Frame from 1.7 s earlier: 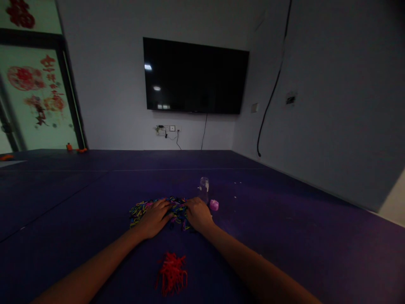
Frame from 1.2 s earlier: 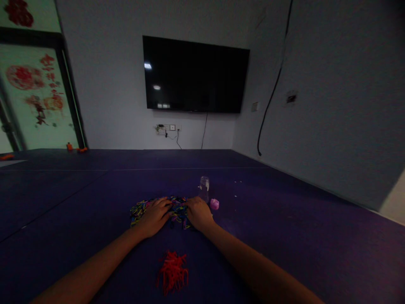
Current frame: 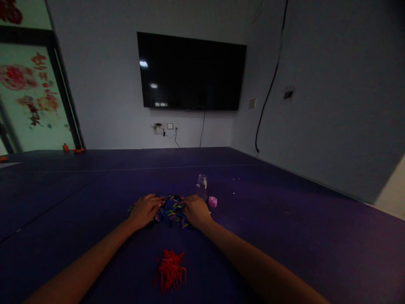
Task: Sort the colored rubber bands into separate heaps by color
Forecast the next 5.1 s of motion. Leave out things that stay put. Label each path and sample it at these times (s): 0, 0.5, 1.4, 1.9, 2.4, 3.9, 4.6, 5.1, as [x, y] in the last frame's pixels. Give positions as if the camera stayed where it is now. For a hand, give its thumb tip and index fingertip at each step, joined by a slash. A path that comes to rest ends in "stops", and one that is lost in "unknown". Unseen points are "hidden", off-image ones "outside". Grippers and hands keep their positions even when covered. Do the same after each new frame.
left hand: [160, 204]/[164, 204] [159, 203]/[164, 204] [159, 206]/[165, 206] [159, 205]/[166, 205] [157, 200]/[163, 192] [161, 198]/[162, 193] [164, 200]/[168, 197] [163, 200]/[168, 197]
right hand: [187, 207]/[180, 205] [187, 208]/[180, 204] [186, 207]/[180, 204] [183, 210]/[176, 209] [180, 211]/[177, 202] [180, 211]/[176, 204] [176, 213]/[173, 206] [176, 212]/[173, 204]

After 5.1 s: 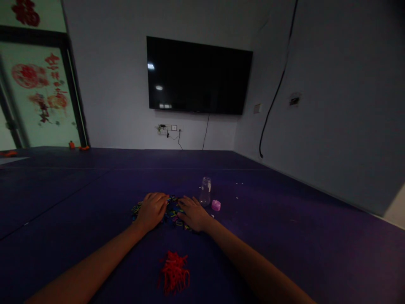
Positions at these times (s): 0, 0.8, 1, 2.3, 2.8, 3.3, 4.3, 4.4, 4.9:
red rubber band: hidden hidden [168, 203] [170, 206] [170, 209] [174, 212] [177, 209] [175, 210] [181, 254]
left hand: [166, 201]/[170, 199] [166, 203]/[171, 200] [165, 203]/[170, 201] [169, 208]/[167, 212] [169, 210]/[170, 212] [169, 214]/[173, 216] [170, 215]/[178, 211] [172, 215]/[176, 215] [174, 252]/[177, 265]
right hand: [178, 215]/[175, 206] [177, 212]/[175, 203] [179, 211]/[175, 202] [188, 194]/[173, 204] [189, 197]/[174, 205] [178, 208]/[174, 202] [181, 203]/[176, 203] [182, 201]/[176, 201] [195, 202]/[190, 199]

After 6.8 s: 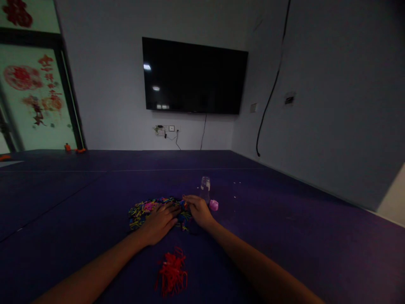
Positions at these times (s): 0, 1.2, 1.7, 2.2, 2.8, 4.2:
red rubber band: hidden hidden hidden hidden [185, 202] [172, 211]
left hand: [176, 221]/[183, 213] [175, 218]/[179, 213] [175, 218]/[179, 213] [175, 218]/[179, 213] [175, 217]/[179, 213] [171, 212]/[173, 216]
right hand: [190, 206]/[179, 200] [189, 211]/[181, 210] [191, 210]/[180, 208] [190, 211]/[180, 211] [190, 209]/[181, 208] [189, 202]/[181, 202]

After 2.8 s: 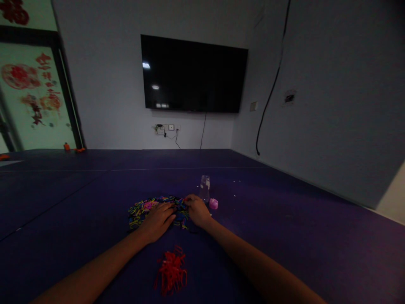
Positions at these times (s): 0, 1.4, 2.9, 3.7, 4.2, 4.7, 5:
red rubber band: [185, 201] [172, 210] [173, 245] stops
red rubber band: hidden hidden hidden hidden [185, 202] [172, 210] [171, 210]
right hand: [190, 207]/[181, 206] [189, 201]/[181, 201] [189, 201]/[185, 206] [188, 207]/[182, 205] [185, 202]/[183, 205] [177, 214]/[171, 216] [176, 216]/[170, 217]

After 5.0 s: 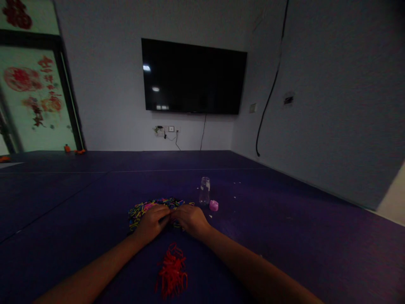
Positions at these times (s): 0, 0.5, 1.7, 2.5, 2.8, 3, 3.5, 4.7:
red rubber band: [171, 212] [172, 214] [182, 257] stops
left hand: [169, 216]/[173, 216] [172, 216]/[176, 217] [182, 256]/[185, 261] [182, 229]/[180, 234] [170, 205]/[173, 209] [160, 201]/[165, 199] [162, 205]/[165, 205] [163, 206]/[165, 206]
right hand: [176, 218]/[170, 219] [174, 218]/[171, 221] [193, 192]/[187, 202] [196, 191]/[188, 202] [195, 192]/[187, 204] [193, 193]/[186, 205] [190, 194]/[185, 207] [189, 195]/[184, 208]

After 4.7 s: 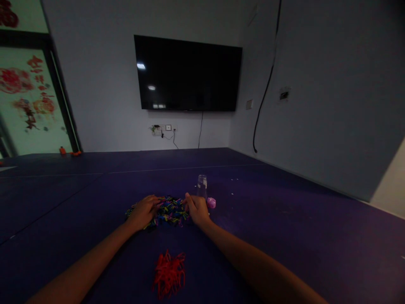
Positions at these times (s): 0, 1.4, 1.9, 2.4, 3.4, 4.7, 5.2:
left hand: [161, 205]/[164, 205] [159, 196]/[162, 197] unknown
right hand: [186, 193]/[182, 206] [185, 193]/[180, 206] [184, 193]/[179, 207] [183, 194]/[179, 207] [184, 193]/[179, 206] [189, 193]/[185, 206] [186, 208]/[188, 225]

